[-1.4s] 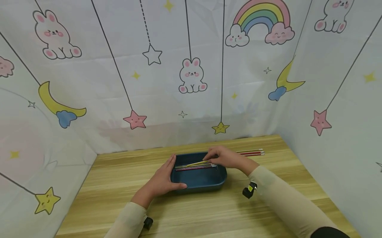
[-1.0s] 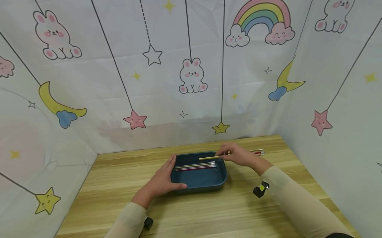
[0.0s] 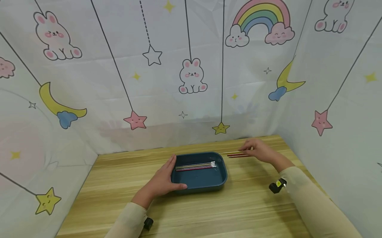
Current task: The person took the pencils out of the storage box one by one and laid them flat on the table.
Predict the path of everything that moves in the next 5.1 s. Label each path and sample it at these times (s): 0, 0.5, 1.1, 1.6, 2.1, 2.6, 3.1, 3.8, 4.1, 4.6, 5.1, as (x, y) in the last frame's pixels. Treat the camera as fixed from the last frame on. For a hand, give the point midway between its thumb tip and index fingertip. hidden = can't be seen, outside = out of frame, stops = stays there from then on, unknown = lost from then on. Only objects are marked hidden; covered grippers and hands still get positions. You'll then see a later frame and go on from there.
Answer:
yellow pencil: (241, 152) (245, 152) (246, 155) stops
right hand: (236, 151) (241, 151) (241, 156) (241, 156) (241, 156) (240, 156) (231, 155) (205, 161) (197, 165) (189, 169) (188, 170)

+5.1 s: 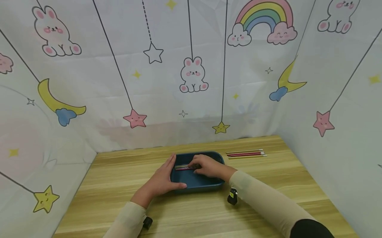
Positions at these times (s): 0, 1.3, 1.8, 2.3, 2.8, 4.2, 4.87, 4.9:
red pencil: (195, 169) (196, 172) (196, 172) (195, 171) (198, 164) (233, 153) (244, 152) (245, 152)
right hand: (188, 169) (187, 171) (187, 171) (187, 170) (190, 164) (225, 153) (235, 151) (236, 151)

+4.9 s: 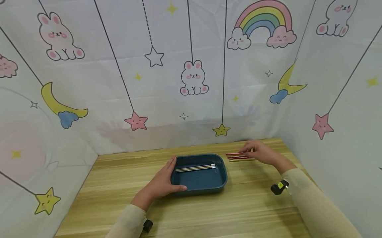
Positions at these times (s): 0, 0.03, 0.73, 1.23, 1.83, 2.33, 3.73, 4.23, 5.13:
red pencil: (245, 154) (245, 154) (247, 158) (248, 161) (249, 162) (249, 162) hidden (249, 161) (249, 161)
right hand: (236, 153) (236, 153) (240, 158) (240, 160) (240, 161) (240, 161) (218, 158) (203, 163) (192, 169)

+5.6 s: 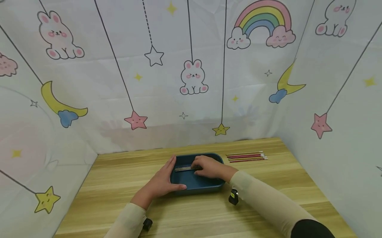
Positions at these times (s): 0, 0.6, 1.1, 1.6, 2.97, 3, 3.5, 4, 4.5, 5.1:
dark blue pencil: (195, 169) (195, 170) (195, 173) (194, 174) (195, 170) (195, 170) (197, 167) (205, 162) (223, 158) (236, 156)
right hand: (189, 170) (188, 171) (188, 174) (188, 174) (189, 170) (189, 169) (196, 165) (206, 161) (217, 158) (231, 156)

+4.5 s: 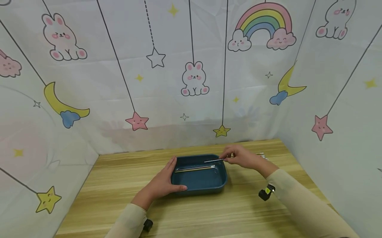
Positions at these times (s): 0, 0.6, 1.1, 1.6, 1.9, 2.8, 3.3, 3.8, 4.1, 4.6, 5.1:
dark blue pencil: (223, 159) (237, 158) (246, 158) (248, 158) (249, 159) (250, 164) stops
right hand: (218, 159) (231, 157) (239, 157) (242, 158) (243, 159) (242, 162) (241, 163) (241, 162) (241, 162) (241, 162) (225, 158)

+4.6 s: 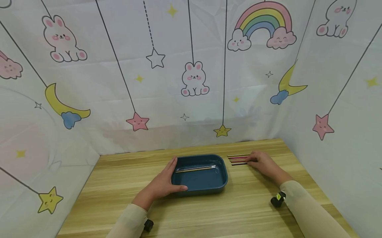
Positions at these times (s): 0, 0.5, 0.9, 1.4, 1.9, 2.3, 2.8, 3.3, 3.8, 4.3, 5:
right hand: (242, 162) (226, 158) (207, 162) (196, 168) (193, 170) (191, 171) (191, 173) (189, 175) (190, 175) (190, 173) (191, 170)

